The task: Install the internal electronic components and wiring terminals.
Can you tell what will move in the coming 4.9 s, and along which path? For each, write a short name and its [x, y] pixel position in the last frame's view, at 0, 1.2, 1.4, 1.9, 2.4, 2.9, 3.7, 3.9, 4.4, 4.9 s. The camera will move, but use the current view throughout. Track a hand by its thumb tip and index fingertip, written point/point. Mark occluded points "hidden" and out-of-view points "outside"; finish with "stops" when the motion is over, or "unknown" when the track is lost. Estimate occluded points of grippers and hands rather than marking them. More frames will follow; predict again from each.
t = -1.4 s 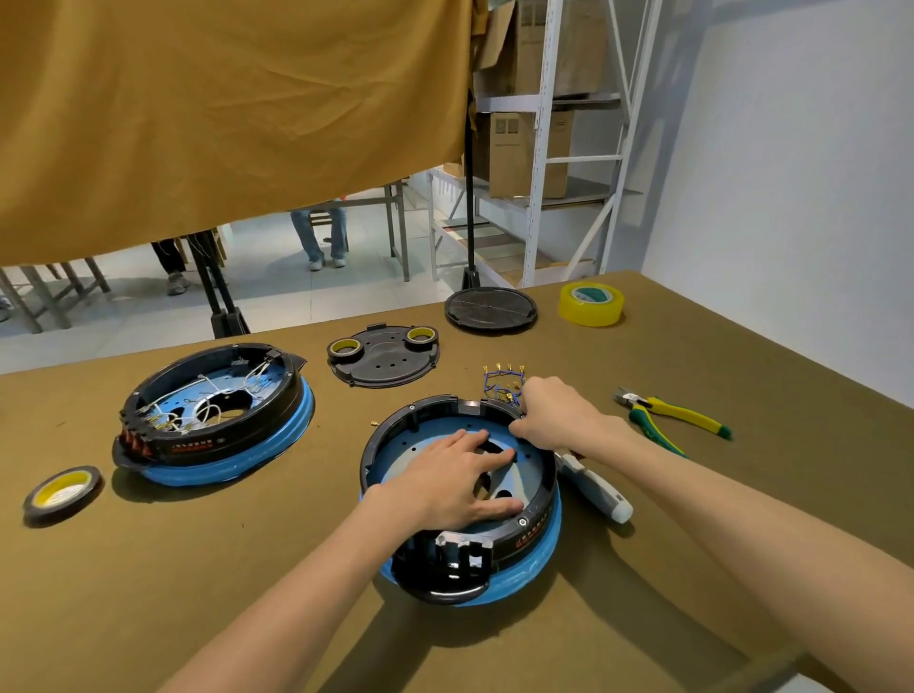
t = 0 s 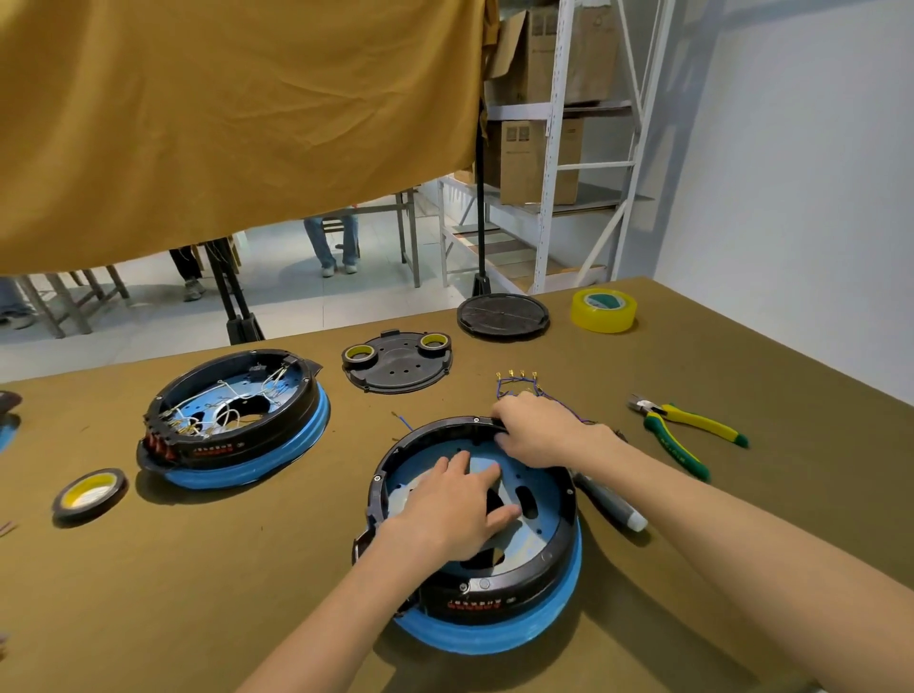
round black and blue housing without wiring: [474, 529] [487, 540] [487, 541] [488, 555] [505, 554] [502, 558] [475, 559] [452, 551] [410, 510] [434, 491]
short blue wire: [403, 421] [403, 421] [403, 421] [403, 421] [403, 421] [403, 421] [481, 373] [513, 359] [531, 434] [557, 455]
left hand: [512, 505]/[493, 465] [529, 505]/[494, 469] [533, 507]/[508, 471] [513, 531]/[479, 490] [540, 513]/[495, 481] [525, 524]/[512, 487] [404, 461]/[434, 426] [383, 459]/[411, 424] [334, 437]/[352, 409] [354, 428]/[358, 408]
right hand: [498, 436]/[506, 433] [513, 430]/[516, 424] [524, 440]/[523, 427] [478, 442]/[480, 438] [491, 433]/[493, 431] [519, 444]/[530, 443] [498, 383]/[492, 393] [523, 365]/[516, 371] [535, 429]/[533, 433] [568, 443]/[569, 438]

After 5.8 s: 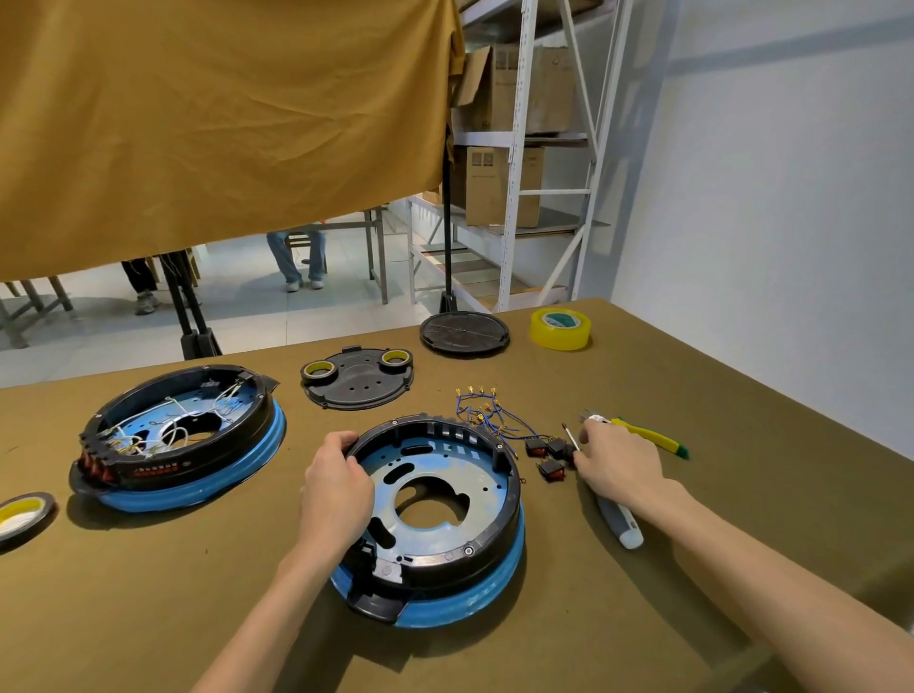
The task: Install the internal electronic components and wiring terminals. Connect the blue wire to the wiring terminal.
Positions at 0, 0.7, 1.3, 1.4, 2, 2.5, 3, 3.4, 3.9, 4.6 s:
round black and blue housing without wiring: [430, 517] [430, 518] [437, 515] [440, 511] [439, 509] [445, 501] [451, 491] stops
gray and white screwdriver: [604, 494] [615, 515] stops
small black socket: [560, 449] [560, 449] [580, 444] [562, 447] [510, 457] [476, 451] [475, 509] [476, 517] stops
left hand: [347, 456]/[351, 432] [347, 458]/[353, 433] [374, 434]/[370, 417] [381, 435]/[379, 417] [504, 556]/[492, 536] [460, 557]/[448, 521] [464, 539]/[447, 500] [466, 537]/[455, 499] [457, 527]/[462, 499] [461, 533]/[464, 509]
right hand: [580, 442]/[586, 445] [616, 471]/[605, 467] [582, 440]/[580, 440] [564, 441]/[563, 441] [509, 457]/[508, 454] [483, 449]/[480, 448] [483, 504]/[473, 494] [482, 511]/[472, 498] [498, 518]/[469, 496] [495, 516]/[471, 493]

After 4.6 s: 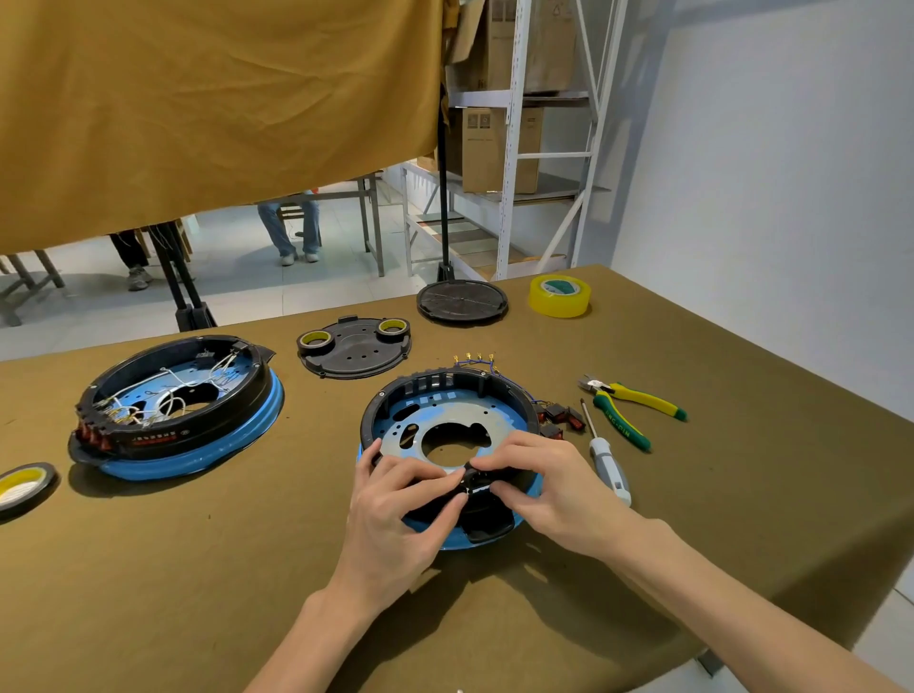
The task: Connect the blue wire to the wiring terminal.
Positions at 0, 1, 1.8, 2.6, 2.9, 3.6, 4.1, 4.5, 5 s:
gray and white screwdriver: [603, 454] [603, 454] [603, 454] [600, 449] [600, 448] [502, 367] [487, 388] [488, 393] [476, 393]
left hand: [460, 495]/[464, 471] [463, 485]/[467, 468] [465, 496]/[468, 466] [465, 483]/[470, 460] [470, 487]/[471, 457] [475, 490]/[476, 452] [475, 490]/[469, 458] [475, 495]/[459, 454] [473, 491]/[458, 466]
right hand: [494, 478]/[470, 455] [494, 491]/[469, 461] [491, 472]/[475, 463] [563, 408]/[564, 400] [586, 441]/[594, 448] [484, 341]/[492, 383] [468, 368]/[472, 408] [470, 371]/[470, 411] [450, 372]/[461, 410]

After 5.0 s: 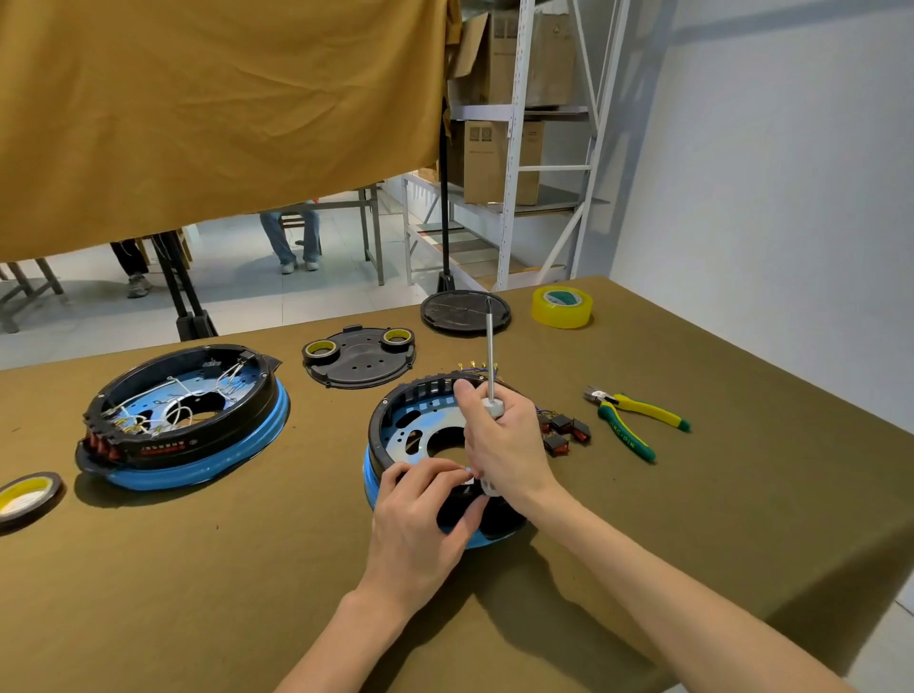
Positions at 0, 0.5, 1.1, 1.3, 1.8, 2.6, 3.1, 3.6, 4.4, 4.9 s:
gray and white screwdriver: [491, 404] [591, 448] [610, 464] stops
red and black rocker switch: [561, 423] [561, 423] [561, 423] [561, 423] [561, 423] [561, 423] [561, 423] [561, 423] [514, 371] [512, 374]
left hand: [482, 502]/[467, 477] [495, 485]/[500, 463] [482, 496]/[464, 459] [479, 498]/[467, 472] [479, 495]/[469, 483] [482, 505]/[463, 484] [486, 500]/[498, 477] [485, 497]/[492, 484] [452, 459]/[473, 458] [407, 504]/[450, 499]
right hand: [460, 383]/[471, 421] [574, 437]/[592, 435] [477, 396]/[473, 412] [466, 424]/[473, 432] [453, 435]/[496, 467] [466, 429]/[478, 451] [499, 396]/[493, 435] [576, 382]/[564, 383] [509, 373]/[505, 359] [505, 378]/[499, 363]

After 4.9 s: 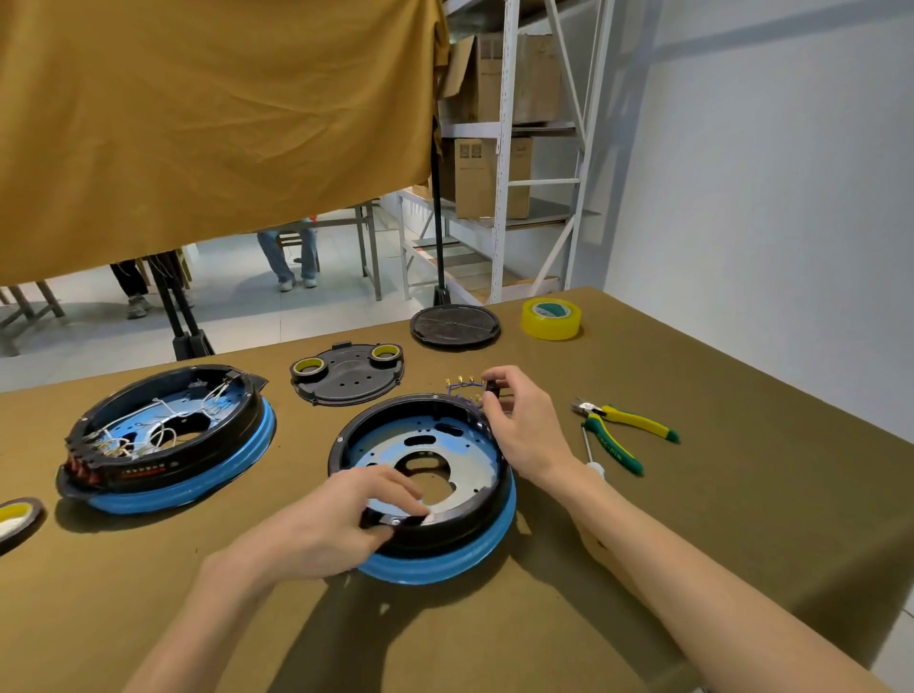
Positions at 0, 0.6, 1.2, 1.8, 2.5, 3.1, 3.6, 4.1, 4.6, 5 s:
red and black rocker switch: [493, 389] [495, 434] [478, 476] [487, 478] [477, 502] [474, 516] [500, 506] [495, 511] [489, 503] [492, 504]
left hand: [386, 523]/[429, 517] [401, 481]/[395, 498] [400, 522]/[422, 506] [454, 522]/[456, 493] [443, 518]/[449, 479] [459, 521]/[458, 486] [461, 515]/[463, 486] [483, 506]/[477, 487] [490, 483]/[484, 472] [489, 481]/[480, 497]
right hand: [486, 392]/[481, 377] [497, 426]/[492, 417] [471, 488]/[470, 459] [477, 496]/[480, 457] [475, 523]/[470, 476] [478, 532]/[460, 485] [491, 518]/[485, 494] [486, 521]/[483, 500] [482, 516]/[487, 485] [486, 518]/[485, 502]

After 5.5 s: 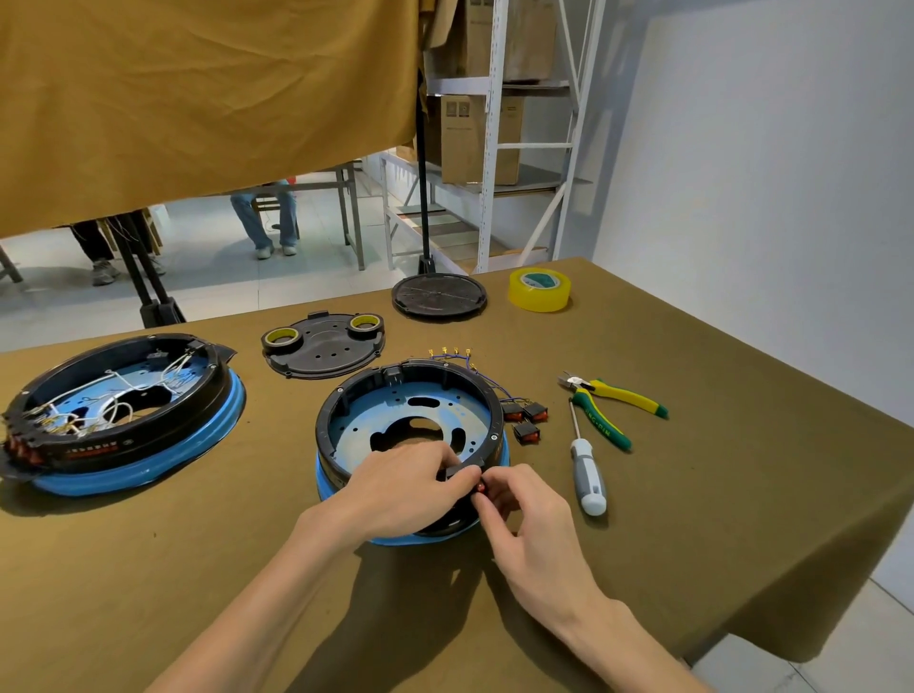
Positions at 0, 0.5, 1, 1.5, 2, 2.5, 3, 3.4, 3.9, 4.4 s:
round black and blue housing without wiring: [411, 450] [408, 445] [408, 446] [409, 445] [410, 446] [406, 447] [405, 446] [403, 447] [398, 461] [390, 457]
gray and white screwdriver: [583, 457] [583, 457] [583, 457] [583, 457] [583, 457] [583, 457] [583, 457] [582, 451] [595, 423] [577, 433]
small black socket: [393, 376] [386, 374] [387, 374] [386, 374] [387, 374] [384, 375] [383, 375] [372, 377] [356, 392] [348, 392]
red and black rocker switch: [480, 484] [484, 473] [483, 475] [483, 476] [484, 478] [484, 474] [482, 472] [481, 470] [494, 467] [488, 459]
left hand: [480, 461]/[455, 475] [485, 450]/[463, 471] [485, 452]/[464, 477] [485, 455]/[452, 482] [490, 458]/[468, 485] [486, 453]/[473, 439] [481, 450]/[473, 469] [480, 446]/[473, 473] [495, 444]/[471, 466] [485, 436]/[465, 466]
right hand: [474, 497]/[470, 478] [479, 484]/[476, 472] [479, 485]/[476, 466] [474, 489]/[477, 477] [475, 492]/[477, 475] [478, 487]/[477, 469] [475, 488]/[490, 460] [566, 450]/[593, 434] [579, 388]/[583, 415] [568, 391]/[549, 436]

